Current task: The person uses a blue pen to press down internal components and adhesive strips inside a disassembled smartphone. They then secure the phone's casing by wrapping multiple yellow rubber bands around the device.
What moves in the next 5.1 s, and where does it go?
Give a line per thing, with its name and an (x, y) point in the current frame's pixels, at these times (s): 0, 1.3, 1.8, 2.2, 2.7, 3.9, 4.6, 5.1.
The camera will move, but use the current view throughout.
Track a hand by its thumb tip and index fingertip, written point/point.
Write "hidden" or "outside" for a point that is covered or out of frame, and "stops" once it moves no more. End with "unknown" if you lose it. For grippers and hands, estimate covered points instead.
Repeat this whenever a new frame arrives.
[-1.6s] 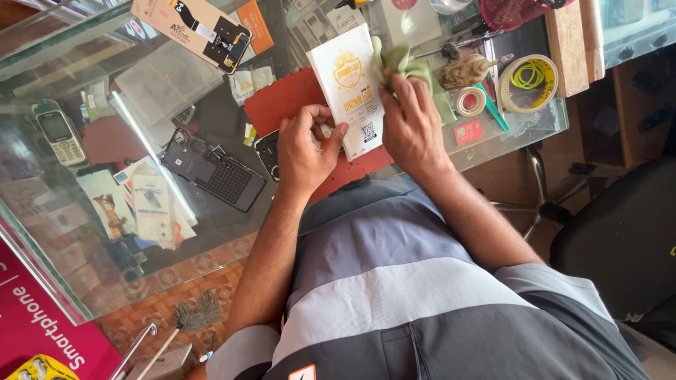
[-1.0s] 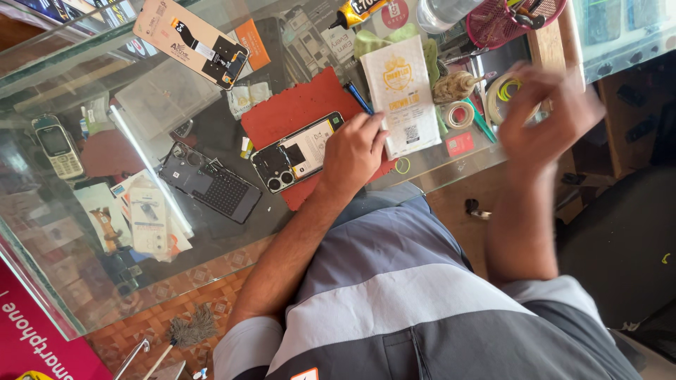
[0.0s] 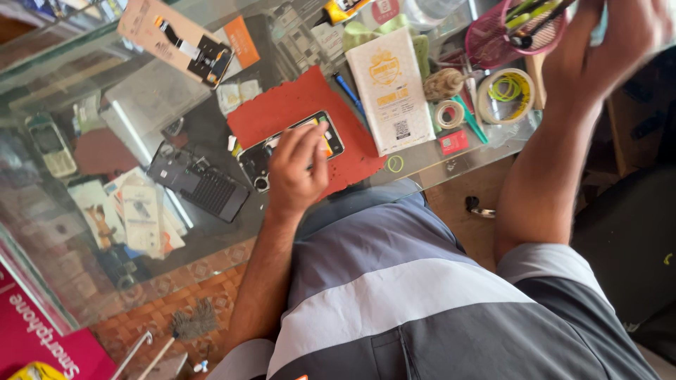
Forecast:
blue pen-like screwdriver: (348, 92) (341, 109) (355, 136) (345, 160) (334, 202) (328, 171) (335, 166) (326, 163)
left hand: (319, 140)/(323, 123) (185, 191)/(182, 187) (184, 188)/(173, 194) (241, 198)/(222, 200) (316, 195)/(285, 191) (336, 172)/(326, 147) (334, 173)/(325, 147) (229, 175)/(224, 166)
right hand: outside/(577, 7) (351, 119)/(352, 115) (359, 137)/(364, 125) (350, 158)/(386, 142) (341, 194)/(369, 199) (346, 165)/(349, 162) (349, 162)/(358, 158) (333, 168)/(351, 156)

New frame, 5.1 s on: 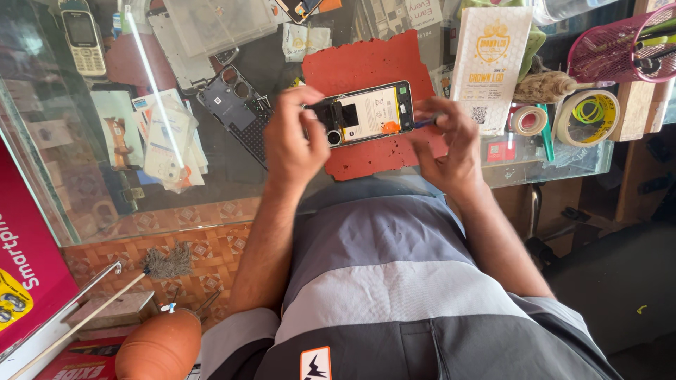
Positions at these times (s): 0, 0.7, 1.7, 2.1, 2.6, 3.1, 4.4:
blue pen-like screwdriver: (425, 122) (432, 129) (429, 125) (430, 126) (435, 125) (435, 150) (425, 109)
left hand: (307, 110)/(310, 96) (242, 111)/(237, 104) (249, 111)/(242, 110) (334, 126)/(322, 120) (376, 144)/(361, 131) (393, 149)/(378, 129) (389, 121)/(399, 91)
right hand: (411, 133)/(447, 123) (413, 128)/(450, 125) (418, 137)/(454, 123) (418, 129)/(448, 124) (422, 129)/(457, 121) (414, 149)/(464, 152) (422, 117)/(445, 105)

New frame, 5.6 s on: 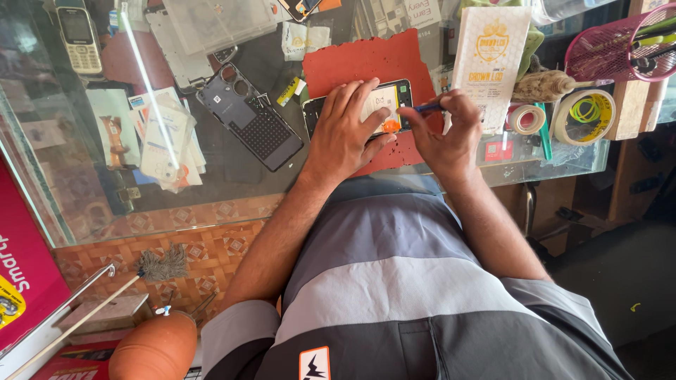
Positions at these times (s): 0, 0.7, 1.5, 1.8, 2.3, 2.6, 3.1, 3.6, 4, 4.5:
blue pen-like screwdriver: (428, 108) (420, 107) (421, 105) (420, 104) (420, 106) (429, 102) (458, 110) (453, 115) (438, 153) (428, 161)
left hand: (395, 138)/(386, 110) (394, 131)/(385, 111) (388, 123)/(383, 112) (386, 124)/(383, 112) (387, 124)/(383, 111) (389, 136)/(381, 111) (248, 103)/(244, 100) (246, 113)/(238, 109) (362, 156)/(345, 143) (383, 159)/(362, 142)
right hand: (400, 110)/(446, 95) (410, 113)/(439, 105) (412, 115)/(440, 104) (410, 113)/(438, 101) (407, 111)/(439, 106) (409, 109)/(445, 100) (434, 114)/(486, 105) (432, 122)/(481, 114) (415, 154)/(481, 150) (409, 163)/(464, 164)

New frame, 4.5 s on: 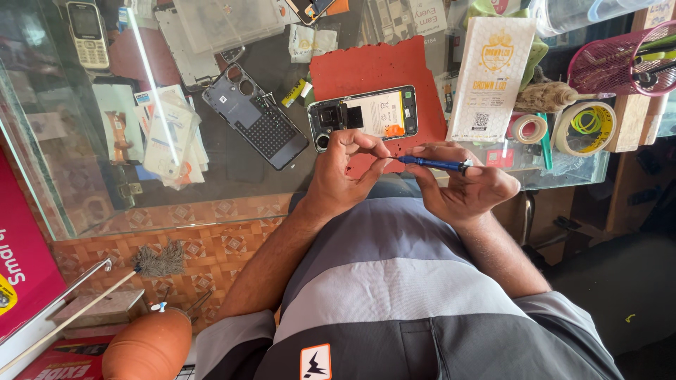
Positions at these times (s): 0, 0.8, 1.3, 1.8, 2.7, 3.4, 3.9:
blue pen-like screwdriver: (433, 163) (434, 80) (430, 78) (429, 73) (433, 77) (427, 77) (442, 80)
left hand: (387, 159)/(367, 142) (396, 106)/(404, 73) (375, 105)/(380, 81) (235, 115)/(242, 103) (261, 109)/(256, 113) (316, 121)/(308, 120) (366, 128)/(353, 119)
right hand: (413, 165)/(469, 166) (433, 90)/(458, 76) (422, 87)/(450, 71) (422, 83)/(450, 67) (414, 75)/(452, 62) (416, 88)/(449, 79) (425, 84)/(460, 75)

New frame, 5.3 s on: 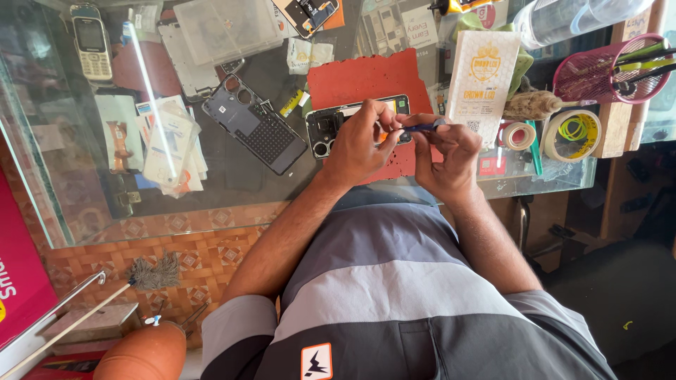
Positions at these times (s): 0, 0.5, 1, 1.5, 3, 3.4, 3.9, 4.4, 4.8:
blue pen-like screwdriver: (420, 128) (422, 136) (427, 138) (417, 134) (423, 135) (421, 135) (428, 137) (428, 146) (424, 147)
left hand: (401, 131)/(386, 117) (387, 145)/(399, 123) (388, 148)/(396, 128) (265, 119)/(268, 113) (332, 125)/(323, 114) (368, 137)/(353, 118) (384, 141)/(370, 120) (395, 147)/(379, 120) (395, 142)/(383, 122)
right hand: (417, 134)/(441, 130) (421, 142)/(444, 132) (412, 143)/(445, 138) (408, 141)/(434, 135) (403, 139)/(438, 132) (408, 142)/(439, 128) (414, 139)/(448, 129) (416, 149)/(456, 148) (410, 149)/(446, 150)

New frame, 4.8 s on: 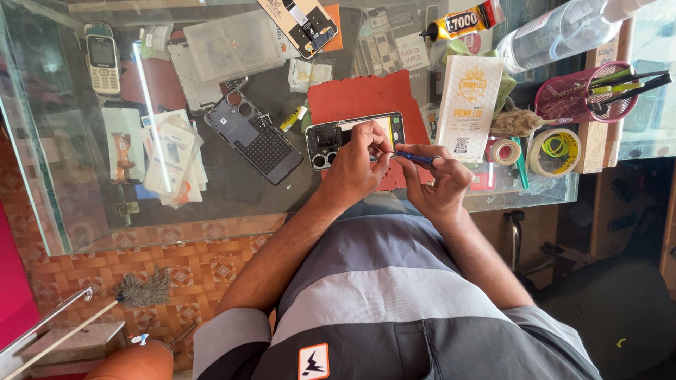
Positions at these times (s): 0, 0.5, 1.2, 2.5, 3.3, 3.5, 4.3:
blue pen-like screwdriver: (417, 158) (416, 122) (419, 121) (420, 114) (415, 121) (418, 121) (432, 138)
left hand: (390, 154)/(379, 135) (388, 134)/(388, 102) (383, 138)/(389, 107) (253, 121)/(252, 121) (244, 121)/(235, 121) (262, 119)/(249, 114) (377, 152)/(364, 132)
right hand: (404, 160)/(438, 161) (415, 128)/(432, 119) (408, 125)/(434, 115) (405, 127)/(441, 109) (402, 126)/(432, 115) (406, 123)/(431, 113) (414, 142)/(457, 134)

